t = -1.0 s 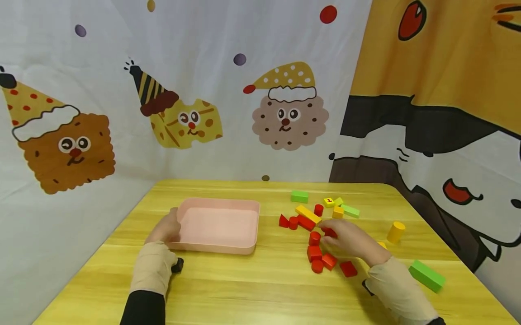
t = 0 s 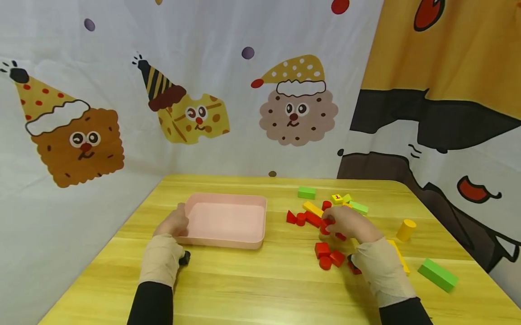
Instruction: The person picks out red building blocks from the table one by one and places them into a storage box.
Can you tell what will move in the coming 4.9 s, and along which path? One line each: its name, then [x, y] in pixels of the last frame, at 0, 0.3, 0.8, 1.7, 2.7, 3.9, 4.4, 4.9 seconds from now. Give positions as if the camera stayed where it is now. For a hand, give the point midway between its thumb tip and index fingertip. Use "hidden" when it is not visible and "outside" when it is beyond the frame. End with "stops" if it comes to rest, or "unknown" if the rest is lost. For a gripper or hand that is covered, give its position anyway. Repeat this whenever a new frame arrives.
red cylinder block: [326, 227] [304, 213] [263, 219] [254, 232] stops
right hand: [327, 228] [302, 216] [265, 222] [256, 235] [266, 215] [300, 219] [303, 223] [303, 226]

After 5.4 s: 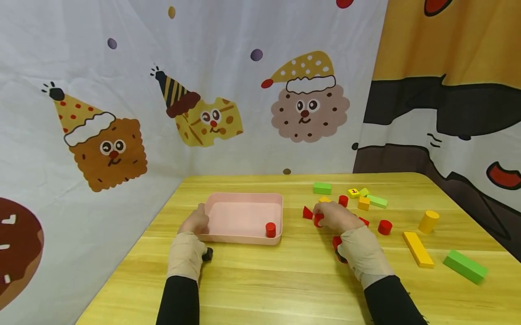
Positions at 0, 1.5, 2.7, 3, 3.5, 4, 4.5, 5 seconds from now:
red cylinder block: [318, 219] [301, 211] [276, 213] [274, 214] [273, 216] stops
right hand: [319, 222] [301, 211] [276, 215] [274, 216] [273, 219] [273, 220] [276, 214] [297, 204]

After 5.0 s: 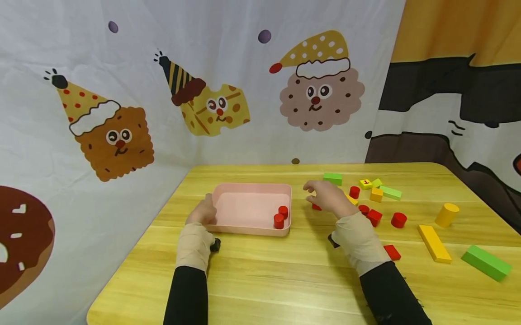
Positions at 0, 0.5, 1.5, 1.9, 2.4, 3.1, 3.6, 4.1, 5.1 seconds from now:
red triangular block: [316, 207] [315, 202] [316, 202] [309, 197] [295, 195] [270, 209] [265, 217] [263, 219] [267, 223]
right hand: [306, 196] [314, 203] [316, 207] [308, 202] [292, 202] [266, 216] [262, 225] [260, 226] [267, 210]

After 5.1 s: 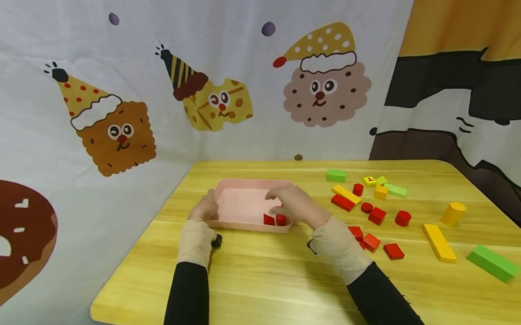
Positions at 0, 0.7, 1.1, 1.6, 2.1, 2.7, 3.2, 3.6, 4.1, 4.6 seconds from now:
red cube block: [377, 216] [377, 216] [377, 216] [377, 217] [377, 218] [376, 207] [358, 193] [337, 189] [319, 192] [305, 193]
right hand: [269, 207] [328, 188] [367, 195] [375, 211] [376, 216] [376, 204] [359, 195] [337, 192] [318, 194] [305, 195]

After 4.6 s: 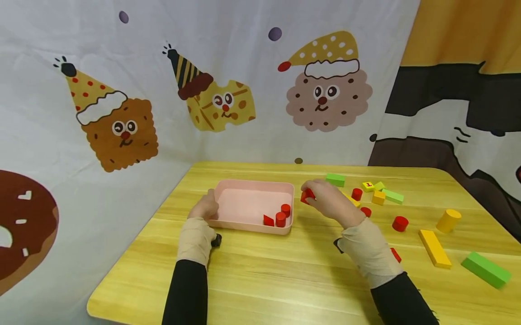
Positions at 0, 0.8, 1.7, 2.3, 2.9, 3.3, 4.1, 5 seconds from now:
red cube block: [307, 195] [286, 193] [272, 203] [269, 211] stops
right hand: [306, 197] [285, 195] [274, 206] [271, 210] [271, 211] [273, 209] [310, 195] [342, 205]

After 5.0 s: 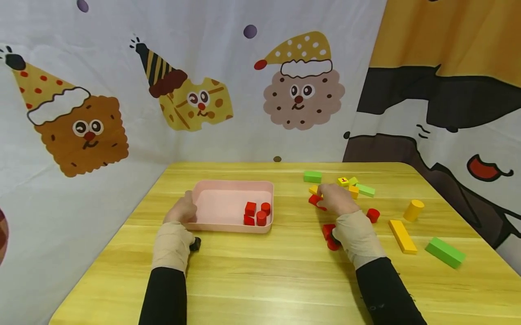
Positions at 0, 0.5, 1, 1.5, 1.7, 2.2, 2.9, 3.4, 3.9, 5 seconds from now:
long red rectangular block: [317, 201] [318, 202] [318, 202] [317, 199] [316, 195] [309, 193] [290, 189] [278, 187] [267, 190] [258, 196]
right hand: [320, 201] [322, 204] [323, 205] [322, 200] [320, 197] [314, 195] [295, 192] [283, 190] [271, 192] [264, 199]

